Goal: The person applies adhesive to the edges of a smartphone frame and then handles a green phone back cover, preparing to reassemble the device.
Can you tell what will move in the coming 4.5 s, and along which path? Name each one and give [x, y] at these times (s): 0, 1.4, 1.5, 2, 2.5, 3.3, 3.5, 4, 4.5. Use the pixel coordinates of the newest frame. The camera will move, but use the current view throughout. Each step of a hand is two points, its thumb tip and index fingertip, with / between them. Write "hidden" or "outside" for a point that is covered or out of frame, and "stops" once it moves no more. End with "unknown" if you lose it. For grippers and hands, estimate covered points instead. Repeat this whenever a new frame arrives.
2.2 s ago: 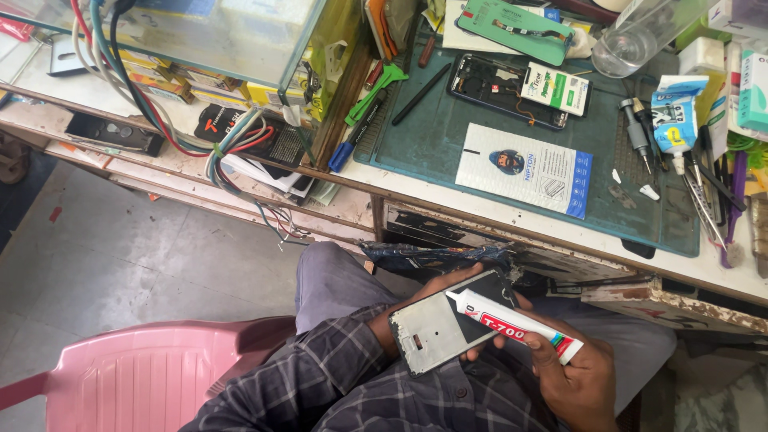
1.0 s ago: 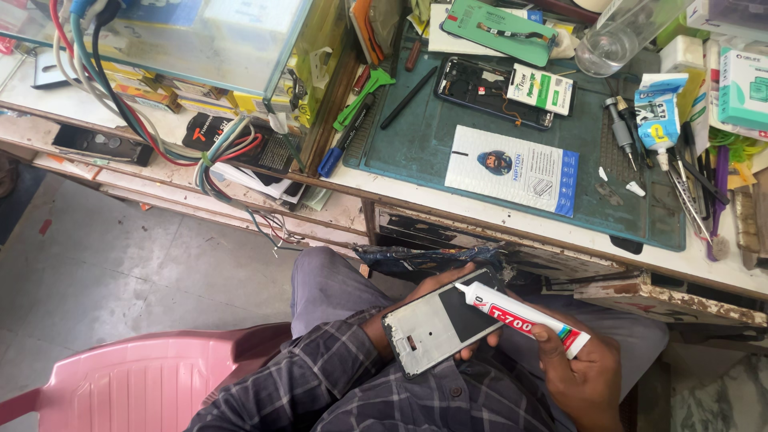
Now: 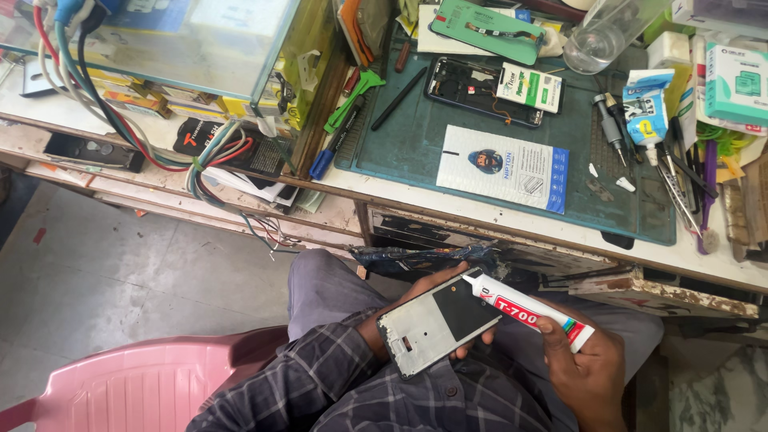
black and silver smartphone frame: [438, 323] [441, 323] [442, 325] [496, 289] [472, 294] [476, 294] stops
white and red T-7000 glue tube: [529, 313] [547, 306] [551, 303] [570, 272] [510, 279] [511, 276] [515, 276] [519, 274] [524, 274]
left hand: [460, 264]/[498, 306] [460, 263]/[504, 303] [460, 262]/[506, 302] [443, 219]/[500, 186] [426, 233]/[474, 199] [425, 232]/[480, 202] stops
right hand: [541, 318]/[537, 303] [559, 311]/[557, 297] [562, 311]/[558, 302] [600, 300]/[575, 265] [523, 292]/[513, 263] [527, 289]/[516, 261] [531, 289]/[521, 262] [535, 285]/[524, 263] [540, 286]/[525, 271]

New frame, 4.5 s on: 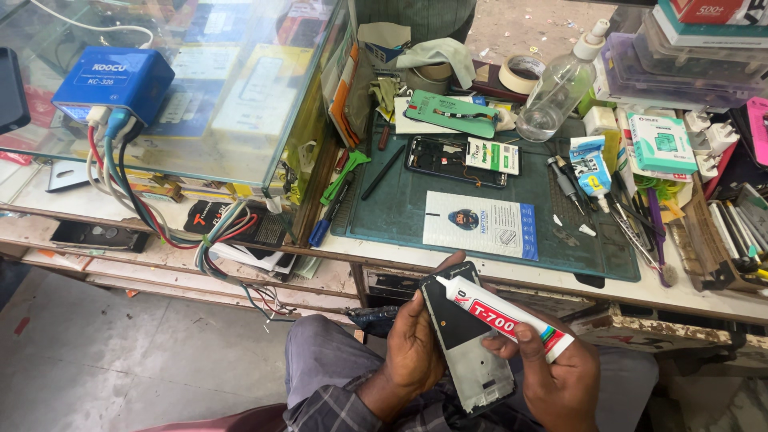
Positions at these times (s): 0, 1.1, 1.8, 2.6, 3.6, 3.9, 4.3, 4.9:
white and red T-7000 glue tube: [506, 318] [496, 327] [513, 326] [524, 317] stops
left hand: [417, 287]/[460, 256] [413, 286]/[460, 257] [410, 290]/[451, 257] [399, 291]/[453, 264] [406, 294]/[459, 266] [407, 294]/[460, 266] [411, 295]/[459, 266] [420, 298]/[460, 265]
right hand: [521, 328]/[508, 316] [510, 335]/[498, 316] [532, 336]/[518, 317] [547, 330]/[522, 316] [533, 328]/[522, 306] [534, 326]/[522, 306] stops

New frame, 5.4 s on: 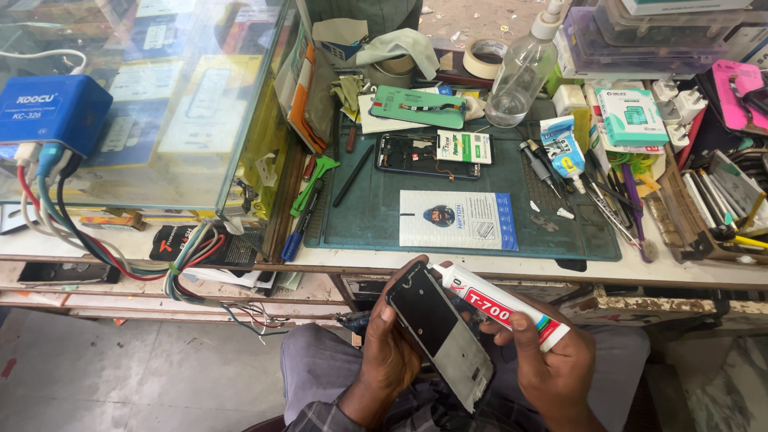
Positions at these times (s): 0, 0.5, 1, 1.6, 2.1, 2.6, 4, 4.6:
black and silver smartphone frame: [440, 337] [441, 338] [443, 337] [441, 334] [437, 330] [434, 328] [429, 321] [426, 317]
white and red T-7000 glue tube: [503, 307] [498, 306] [498, 304] [495, 307] [493, 308] [495, 312] [509, 330] [516, 339]
left hand: [387, 305]/[424, 260] [392, 308]/[427, 261] [397, 309]/[428, 260] [400, 309]/[422, 260] [392, 303]/[418, 257] [385, 300]/[412, 256] [379, 293]/[403, 252] [376, 291]/[401, 252]
right hand: [515, 316]/[503, 298] [509, 316]/[500, 298] [507, 314]/[501, 293] [504, 314]/[499, 296] [504, 316]/[498, 298] [504, 319]/[500, 302] [520, 337]/[518, 323] [527, 347]/[524, 332]

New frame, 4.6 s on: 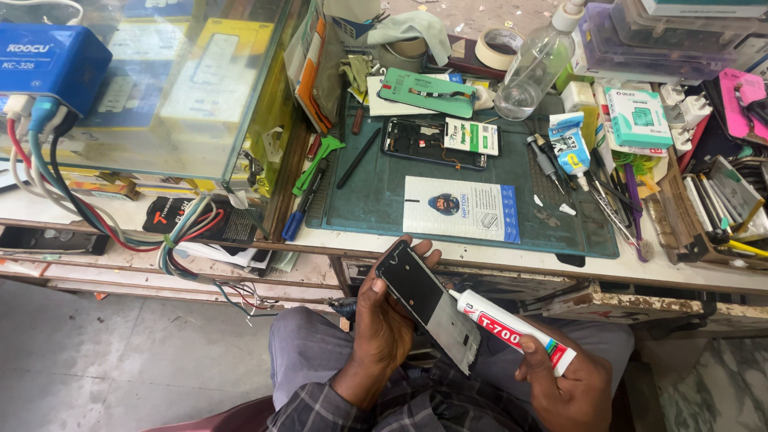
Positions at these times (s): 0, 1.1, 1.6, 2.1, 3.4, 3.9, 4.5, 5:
black and silver smartphone frame: [428, 305] [425, 301] [424, 300] [422, 298] [447, 281] [489, 270] [488, 287] [454, 294]
white and red T-7000 glue tube: [515, 331] [531, 351] [536, 358] [538, 360] [565, 311] [605, 271] [583, 235] [490, 234]
left hand: [381, 276]/[405, 239] [378, 275]/[402, 237] [378, 274]/[400, 237] [383, 282]/[399, 235] [407, 322]/[384, 239] [421, 325]/[421, 243] [395, 279]/[461, 273] [377, 271]/[456, 257]
right hand: [526, 340]/[522, 325] [544, 357]/[540, 344] [550, 364]/[545, 355] [549, 363]/[545, 355] [548, 301]/[493, 282] [622, 287]/[588, 261] [601, 251]/[573, 225] [533, 233]/[495, 216]

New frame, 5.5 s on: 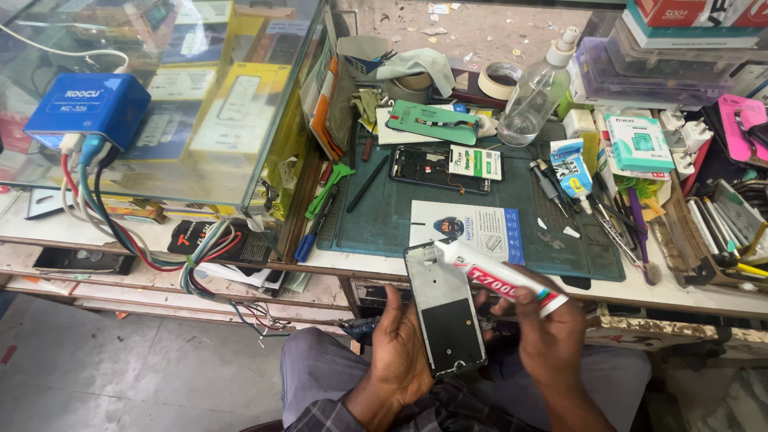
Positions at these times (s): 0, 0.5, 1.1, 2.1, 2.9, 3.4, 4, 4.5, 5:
white and red T-7000 glue tube: [503, 278] [482, 297] [480, 299] [490, 297] [499, 296] [506, 296] [514, 294] [518, 294] [524, 295]
left hand: [383, 284]/[462, 279] [410, 295]/[462, 292] [411, 298]/[460, 294] [409, 298]/[472, 305] [412, 296]/[474, 303] [411, 297]/[468, 296] stops
right hand: [521, 292]/[509, 271] [492, 310]/[489, 283] [490, 310]/[488, 282] [501, 307]/[492, 286] [512, 303]/[499, 287] [518, 302]/[509, 286] [525, 301]/[518, 291] [531, 299]/[520, 291] [536, 299]/[528, 292]

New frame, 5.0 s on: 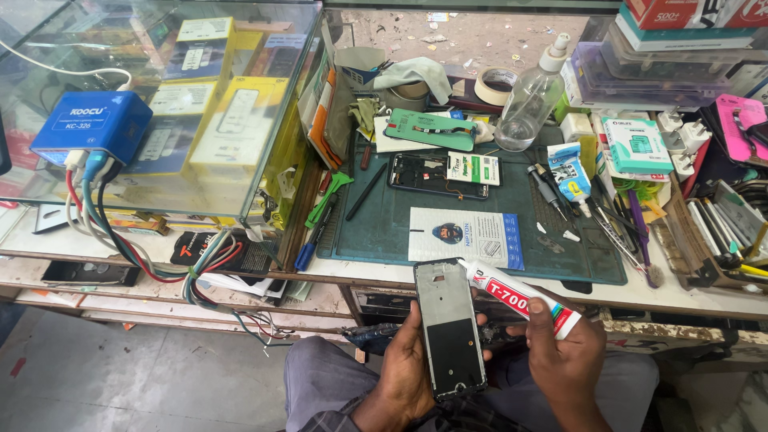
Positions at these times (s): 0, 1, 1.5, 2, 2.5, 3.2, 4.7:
black and silver smartphone frame: [450, 326] [441, 322] [442, 328] [445, 329] [457, 343] [486, 342] [511, 323]
white and red T-7000 glue tube: [521, 299] [536, 299] [536, 303] [544, 296] [551, 255] [562, 231] [636, 242]
left hand: [408, 302]/[464, 299] [404, 304]/[456, 294] [400, 300]/[459, 291] [371, 297]/[460, 288] [368, 289]/[467, 283] [371, 283]/[480, 303] [474, 404]/[453, 285]
right hand: [533, 302]/[525, 296] [552, 304]/[539, 296] [555, 309]/[538, 300] [571, 308]/[551, 304] [590, 269]/[549, 242] [600, 252]/[556, 229] [655, 275]/[615, 233]

